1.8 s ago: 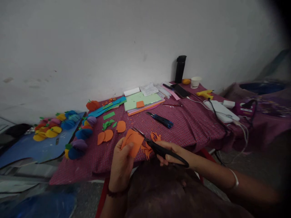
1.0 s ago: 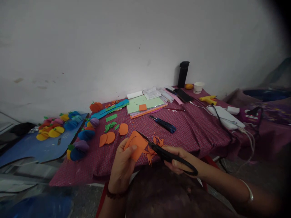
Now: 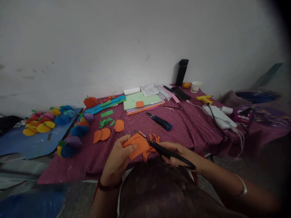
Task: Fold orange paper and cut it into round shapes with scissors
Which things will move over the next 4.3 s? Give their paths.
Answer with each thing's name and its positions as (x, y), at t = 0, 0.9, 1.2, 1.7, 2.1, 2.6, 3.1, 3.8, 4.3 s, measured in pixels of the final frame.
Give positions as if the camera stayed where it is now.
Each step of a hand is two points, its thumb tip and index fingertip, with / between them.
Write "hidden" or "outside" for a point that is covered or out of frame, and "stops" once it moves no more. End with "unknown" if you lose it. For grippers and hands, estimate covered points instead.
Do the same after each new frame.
black-handled scissors: (164, 151) (169, 147) (169, 147) (171, 148) (172, 148) (172, 148) (173, 149) (174, 151) (174, 152)
orange paper round cutout: (139, 148) (146, 140) (145, 141) (146, 140) (147, 139) (148, 142) (149, 144) (149, 146) (151, 149)
rounded orange paper template: (135, 145) (142, 137) (142, 138) (143, 137) (145, 136) (146, 140) (147, 141) (146, 143) (149, 146)
left hand: (140, 146)/(134, 144) (146, 139)/(140, 136) (147, 140)/(138, 138) (146, 138)/(138, 136) (146, 138)/(137, 138) (150, 140)/(140, 140) (150, 143)/(147, 139) (148, 145)/(145, 141) (150, 148)/(150, 143)
right hand: (170, 162)/(153, 147) (175, 158)/(157, 142) (175, 156)/(158, 145) (179, 156)/(162, 151) (181, 157)/(160, 145) (179, 157)/(160, 144) (182, 158)/(161, 146) (182, 163)/(162, 150) (179, 163)/(162, 148)

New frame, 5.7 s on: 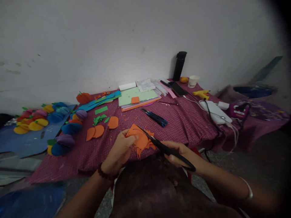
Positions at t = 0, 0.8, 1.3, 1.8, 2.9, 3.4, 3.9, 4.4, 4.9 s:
orange paper round cutout: (140, 139) (140, 138) (143, 143) (143, 142) (143, 139) (141, 140) (143, 146) (143, 147) (142, 148)
rounded orange paper template: (138, 137) (138, 137) (141, 141) (141, 140) (142, 137) (140, 138) (142, 144) (141, 145) (141, 146)
left hand: (142, 137)/(141, 134) (142, 136)/(142, 133) (145, 141)/(146, 138) (146, 140)/(145, 136) (145, 137)/(144, 134) (143, 138)/(144, 134) (144, 147)/(146, 141) (143, 148)/(146, 142) (140, 150)/(146, 147)
right hand: (168, 158)/(155, 147) (169, 158)/(154, 148) (168, 158)/(154, 148) (168, 157)/(156, 151) (169, 157)/(155, 146) (170, 158)/(155, 149) (170, 161)/(156, 153) (170, 161)/(155, 150) (172, 163)/(157, 150)

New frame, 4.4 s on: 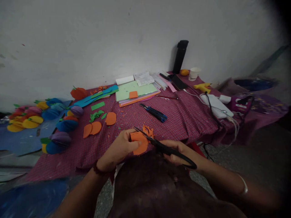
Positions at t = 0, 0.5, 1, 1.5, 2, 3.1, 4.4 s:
black-handled scissors: (165, 149) (166, 149) (169, 149) (172, 150) (172, 149) (169, 147) (182, 117)
orange paper round cutout: (141, 144) (140, 145) (139, 146) (137, 150) (140, 151) (139, 152) (120, 113)
rounded orange paper template: (140, 142) (139, 143) (138, 144) (136, 148) (138, 150) (138, 151) (127, 120)
left hand: (142, 145)/(145, 139) (139, 147)/(144, 144) (138, 148)/(139, 146) (135, 153)/(139, 152) (137, 152)/(144, 149) (139, 154)/(147, 152) (126, 115)/(125, 112)
right hand: (170, 158)/(154, 146) (172, 160)/(156, 147) (174, 161)/(158, 147) (176, 161)/(160, 150) (172, 159)/(156, 146) (173, 159)/(159, 149) (123, 114)/(130, 115)

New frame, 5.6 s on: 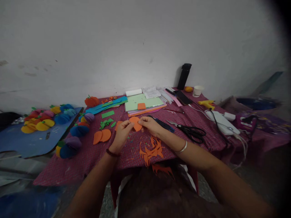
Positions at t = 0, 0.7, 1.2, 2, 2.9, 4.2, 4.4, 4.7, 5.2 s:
orange paper round cutout: (134, 122) (113, 118) hidden hidden hidden hidden hidden hidden (106, 135)
rounded orange paper template: (138, 126) (147, 114) (154, 109) (164, 99) (163, 99) (163, 100) (164, 100) (164, 100) (145, 121)
rectangular orange paper sheet: hidden hidden hidden (143, 106) (144, 105) (144, 105) (143, 103) (140, 101) (144, 126)
left hand: (134, 123)/(134, 128) (113, 119)/(108, 113) (118, 116)/(117, 114) (142, 108)/(141, 107) (143, 107)/(140, 107) (146, 107)/(140, 108) unknown
right hand: (137, 122)/(140, 124) (145, 113)/(147, 114) (152, 107)/(154, 108) (164, 99)/(165, 100) (163, 99)/(165, 101) (164, 99)/(166, 101) (163, 99)/(165, 101) (164, 100)/(166, 101) (147, 122)/(148, 123)

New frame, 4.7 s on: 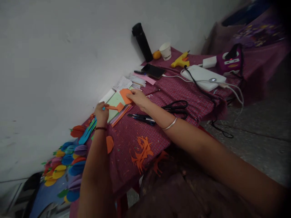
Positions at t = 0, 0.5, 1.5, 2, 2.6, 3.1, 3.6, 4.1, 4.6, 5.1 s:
rounded orange paper template: (126, 96) (119, 131) hidden hidden hidden hidden hidden hidden hidden hidden
rectangular orange paper sheet: (112, 108) (122, 136) (122, 131) (121, 131) (120, 132) (119, 132) (120, 132) (118, 132) (116, 135) (116, 135)
left hand: (108, 107)/(109, 105) (114, 135)/(114, 127) (120, 138)/(121, 132) (118, 139)/(118, 135) (119, 137)/(120, 134) (116, 139)/(117, 135) (119, 138)/(119, 136) (117, 134)/(117, 138) (115, 138)/(113, 140) (115, 138)/(112, 140)
right hand: (126, 96)/(128, 97) (122, 131)/(123, 131) (126, 129)/(124, 128) (126, 128)/(127, 128) (121, 127)/(123, 128) (122, 126)/(124, 128) (122, 126)/(125, 129) (121, 130)/(125, 128) (119, 133)/(124, 131) (119, 132)/(123, 131)

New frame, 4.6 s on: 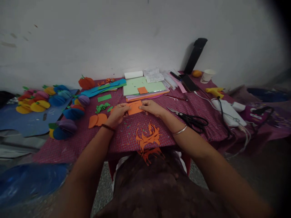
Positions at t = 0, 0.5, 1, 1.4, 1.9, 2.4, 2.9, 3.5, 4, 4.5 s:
rectangular orange paper sheet: (135, 108) (135, 108) (135, 105) (135, 99) (135, 99) (136, 99) (136, 99) (136, 99) (136, 100) (133, 101)
left hand: (132, 109)/(128, 111) (131, 110)/(128, 110) (135, 108)/(132, 107) (138, 106)/(136, 103) (135, 104)/(133, 106) (127, 99)/(128, 101) (129, 104)/(128, 103) (130, 103)/(128, 105) (134, 104)/(130, 105) (133, 104)/(131, 106)
right hand: (138, 108)/(143, 110) (139, 108)/(143, 109) (138, 106)/(143, 107) (139, 101)/(142, 104) (139, 101)/(142, 105) (139, 101)/(142, 105) (139, 101)/(143, 104) (139, 101)/(144, 105) (138, 101)/(143, 105) (136, 105)/(137, 108)

